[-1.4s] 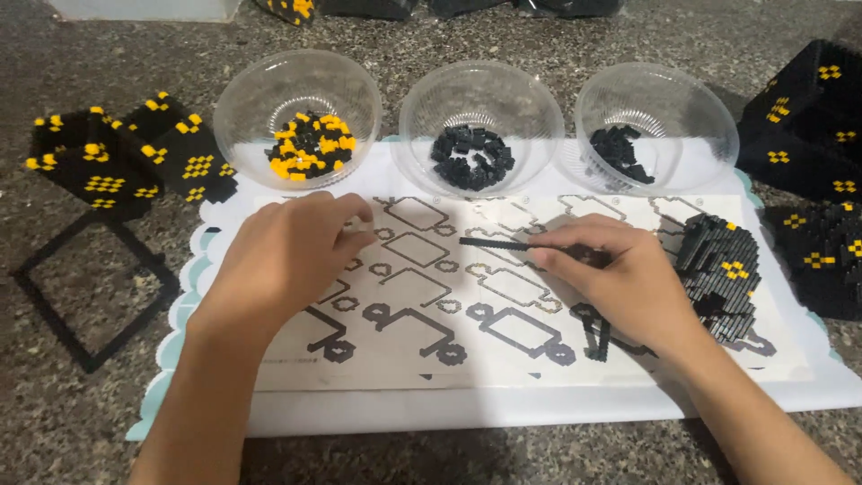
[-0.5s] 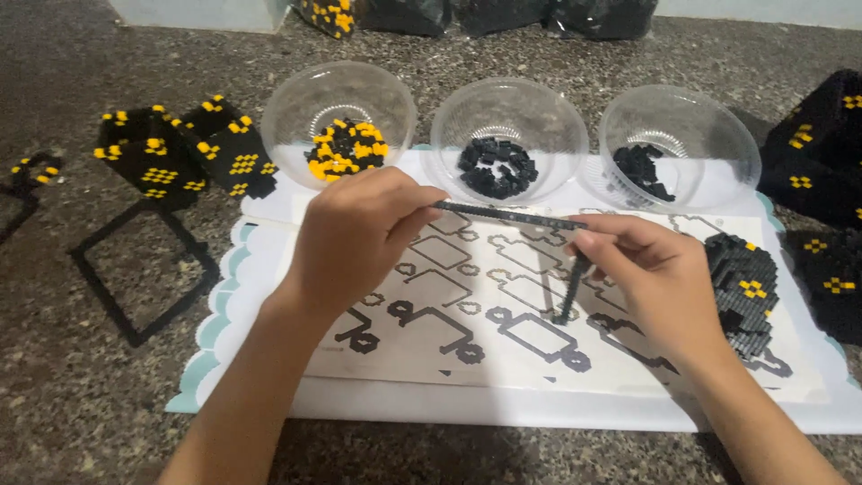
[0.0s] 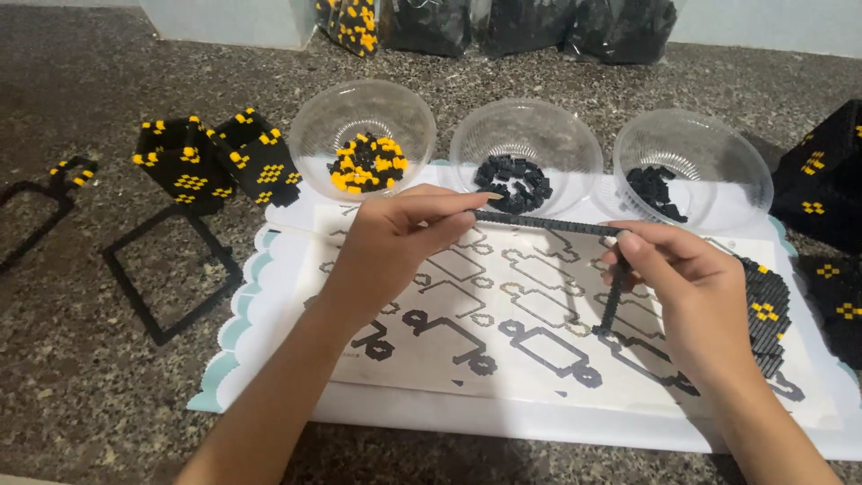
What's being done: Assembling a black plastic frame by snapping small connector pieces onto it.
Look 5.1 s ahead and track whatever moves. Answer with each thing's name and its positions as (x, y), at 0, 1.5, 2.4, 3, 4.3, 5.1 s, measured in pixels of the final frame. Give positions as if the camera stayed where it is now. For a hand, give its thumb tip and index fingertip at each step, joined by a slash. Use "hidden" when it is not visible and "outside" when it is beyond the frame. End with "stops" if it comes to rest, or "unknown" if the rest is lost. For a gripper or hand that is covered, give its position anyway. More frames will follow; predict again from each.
black L-shaped brick frame: (579, 229) (571, 257) (570, 259) (577, 263) (582, 261) (565, 309)
left hand: (470, 220)/(484, 199) (458, 194)/(462, 202) (366, 152)/(386, 146) (348, 142)/(386, 142) (397, 132)/(401, 112) (562, 263)/(559, 242)
right hand: (627, 242)/(614, 234) (579, 276)/(574, 260) (578, 275)/(570, 256) (577, 275)/(568, 258) (585, 270)/(578, 255) (561, 282)/(540, 269)

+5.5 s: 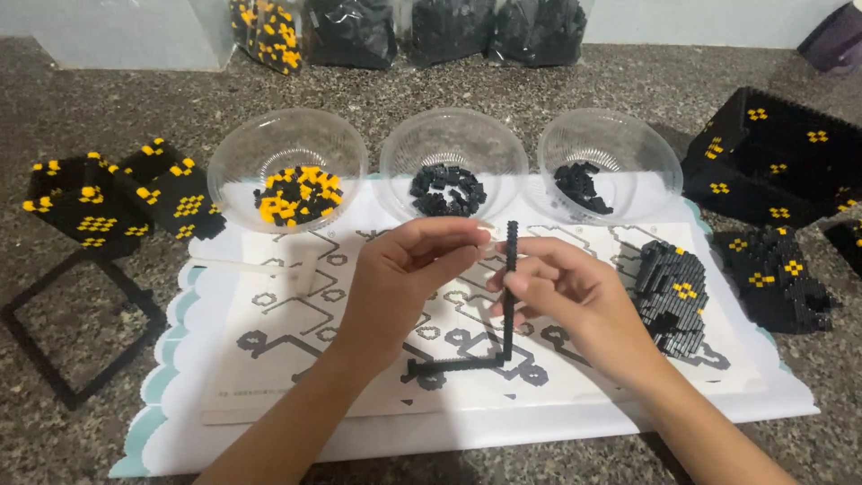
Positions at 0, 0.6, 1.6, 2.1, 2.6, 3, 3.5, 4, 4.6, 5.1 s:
black L-shaped brick frame: (509, 323) (505, 339) (498, 354) (499, 358) stops
small black connector piece: (482, 247) (480, 248) (508, 259) stops
left hand: (479, 256)/(482, 227) (478, 257)/(484, 235) (497, 262)/(500, 240) (498, 260)/(502, 241) (496, 263)/(503, 244) (497, 264)/(507, 248) (496, 264)/(504, 246) (501, 268)/(507, 252) stops
right hand: (513, 288)/(498, 253) (509, 277)/(495, 251) (515, 282)/(507, 273) (509, 282)/(502, 275) (513, 282)/(505, 277) (513, 282)/(504, 276) (511, 283)/(503, 276) (511, 287)/(504, 279) (510, 290)/(502, 290) (516, 289)/(507, 284)

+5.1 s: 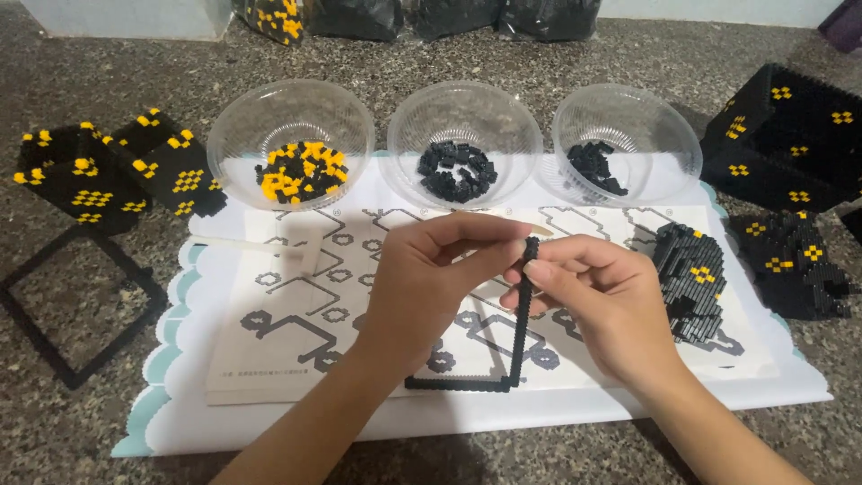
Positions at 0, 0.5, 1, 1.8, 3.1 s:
black L-shaped brick frame: (519, 342) (520, 342) (522, 346) (531, 356) (533, 352)

